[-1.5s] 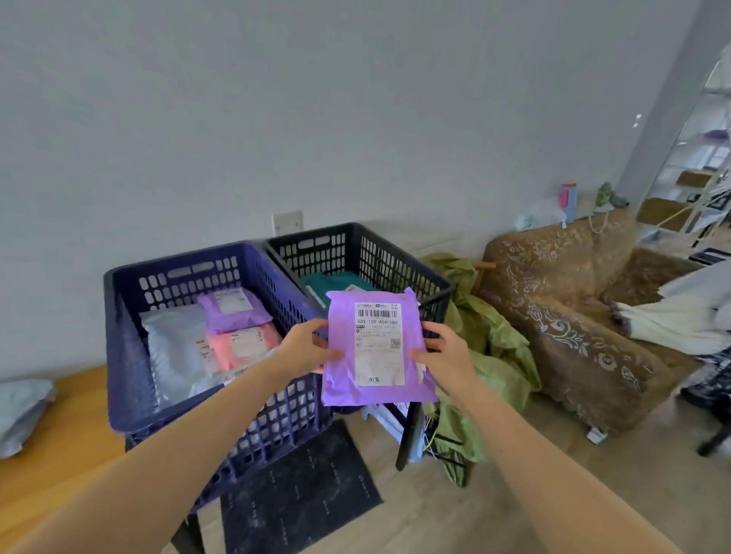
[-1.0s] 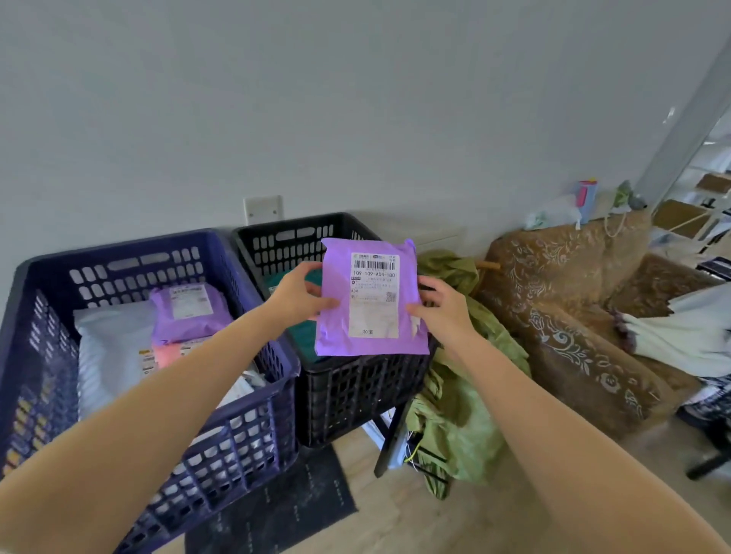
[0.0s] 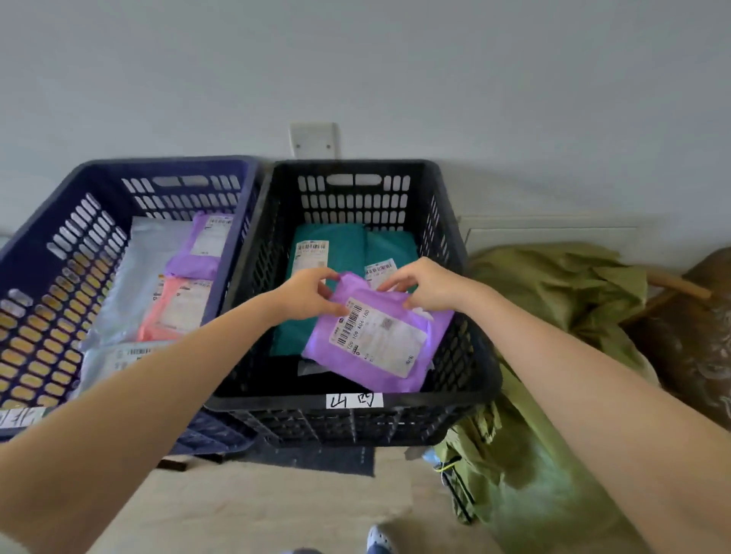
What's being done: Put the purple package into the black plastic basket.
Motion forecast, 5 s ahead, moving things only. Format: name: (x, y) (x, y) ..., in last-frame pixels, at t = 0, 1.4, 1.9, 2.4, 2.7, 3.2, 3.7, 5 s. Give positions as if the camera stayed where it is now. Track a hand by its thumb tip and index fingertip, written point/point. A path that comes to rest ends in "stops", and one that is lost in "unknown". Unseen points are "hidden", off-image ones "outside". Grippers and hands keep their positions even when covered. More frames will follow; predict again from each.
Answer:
purple mailer package with white label: (378, 336) (385, 389) (385, 390) (386, 405) (386, 406) (386, 406) (383, 401) (330, 479)
left hand: (347, 314)/(342, 279) (344, 360)/(343, 345) (340, 374)/(378, 369) (333, 389)/(374, 391) (325, 390)/(374, 390) (334, 383)/(371, 377) (335, 375)/(361, 365) (51, 386)/(85, 342)
right hand: (411, 307)/(379, 290) (401, 336)/(367, 333) (419, 390)/(378, 348) (422, 408)/(383, 373) (418, 408)/(385, 371) (412, 394)/(393, 367) (402, 382)/(390, 350) (205, 367)/(206, 327)

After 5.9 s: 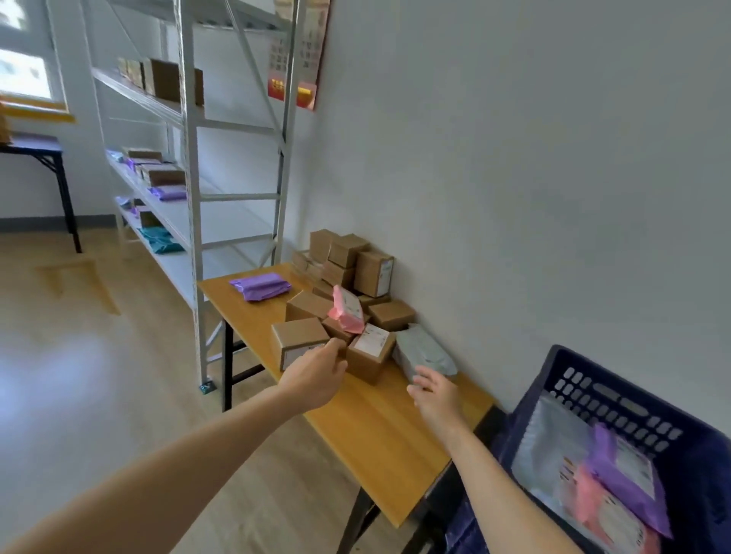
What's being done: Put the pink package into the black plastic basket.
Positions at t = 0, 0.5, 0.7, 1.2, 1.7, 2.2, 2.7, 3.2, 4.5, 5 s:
pink mailer package with white label: (346, 310) (346, 310) (346, 310) (346, 310) (346, 306) (346, 306) (341, 291) (309, 285) (313, 258) (306, 258)
left hand: (346, 355)/(347, 340) (311, 321)/(312, 312) (318, 308)/(319, 301) (333, 299)/(333, 299) (344, 304)/(335, 299) (343, 309)/(340, 302) (335, 292)/(336, 284) (316, 284)/(326, 278) (303, 252)/(316, 246) (299, 254)/(311, 241)
right hand: (411, 387)/(415, 367) (361, 342)/(369, 331) (358, 326)/(364, 318) (365, 315)/(370, 311) (355, 315)/(366, 315) (354, 313)/(360, 312) (346, 301)/(359, 297) (325, 282)/(335, 274) (325, 259)/(328, 260) (305, 266)/(330, 260)

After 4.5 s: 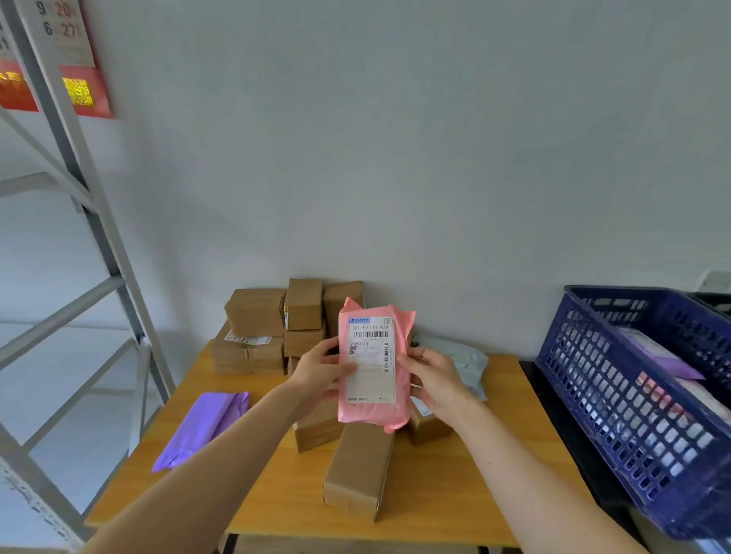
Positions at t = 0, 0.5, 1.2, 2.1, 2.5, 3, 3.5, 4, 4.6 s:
pink mailer package with white label: (373, 366) (375, 375) (483, 420) outside outside outside outside outside outside
left hand: (356, 368)/(347, 342) (357, 376)/(349, 343) (459, 421)/(458, 381) outside outside outside outside outside outside
right hand: (398, 357)/(394, 354) (392, 389)/(401, 353) (503, 448)/(527, 408) outside outside outside outside outside outside

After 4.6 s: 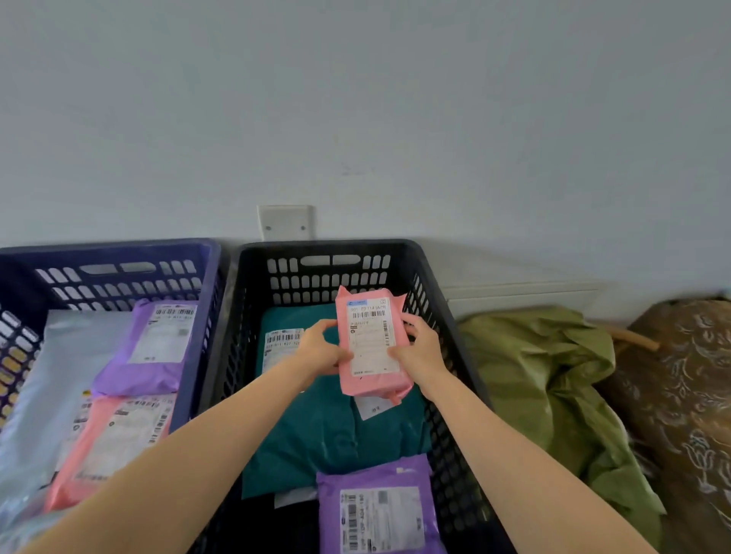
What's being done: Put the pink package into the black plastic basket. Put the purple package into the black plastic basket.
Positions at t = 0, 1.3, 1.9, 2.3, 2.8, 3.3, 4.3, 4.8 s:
left hand: (349, 357)/(339, 324) (369, 339)/(364, 315) (367, 340)/(361, 316) (352, 337)/(343, 310) (289, 362)/(277, 328) (45, 479)/(32, 427) unknown
right hand: (393, 348)/(396, 316) (374, 341)/(393, 316) (377, 342)/(392, 316) (381, 337)/(392, 302) (350, 353)/(359, 317) (165, 429)/(179, 371) outside outside

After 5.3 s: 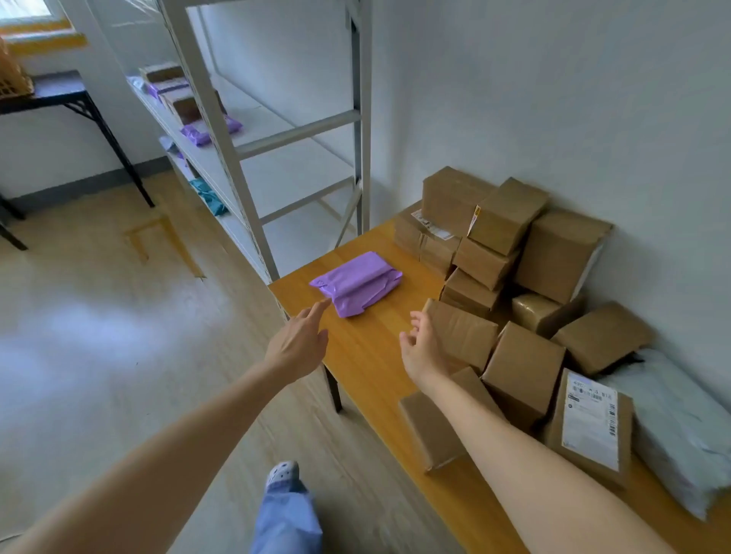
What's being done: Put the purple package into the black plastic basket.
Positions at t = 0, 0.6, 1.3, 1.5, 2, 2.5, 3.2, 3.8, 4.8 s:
purple mailer package with white label: (356, 283) (356, 283) (357, 282) (356, 281) (357, 278) (371, 282) (369, 259) (350, 260) (397, 238)
left hand: (324, 327)/(328, 297) (311, 274)/(332, 266) (315, 276)/(342, 276) (315, 268)/(342, 271) (335, 268)/(353, 256) (356, 264)/(360, 259) (355, 253)/(366, 227) (345, 252)/(357, 241) (367, 232)/(377, 198)
right hand: (405, 330)/(411, 312) (366, 301)/(370, 290) (369, 301)/(370, 292) (371, 299)/(374, 290) (377, 300)/(374, 291) (421, 287)/(395, 288) (382, 272)/(394, 264) (365, 242)/(398, 209) (414, 249)/(444, 236)

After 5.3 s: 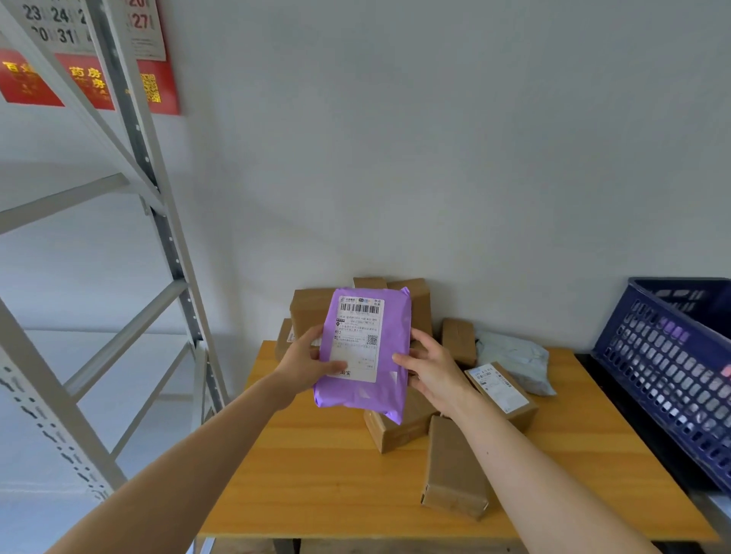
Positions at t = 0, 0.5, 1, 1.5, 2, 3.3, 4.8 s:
purple mailer package with white label: (364, 352) (430, 380) (613, 431) outside outside outside outside
left hand: (347, 367)/(336, 330) (410, 392)/(406, 356) (585, 437)/(572, 396) outside outside outside outside
right hand: (390, 358)/(396, 330) (458, 402)/(473, 367) (657, 471)/(657, 446) outside outside outside outside

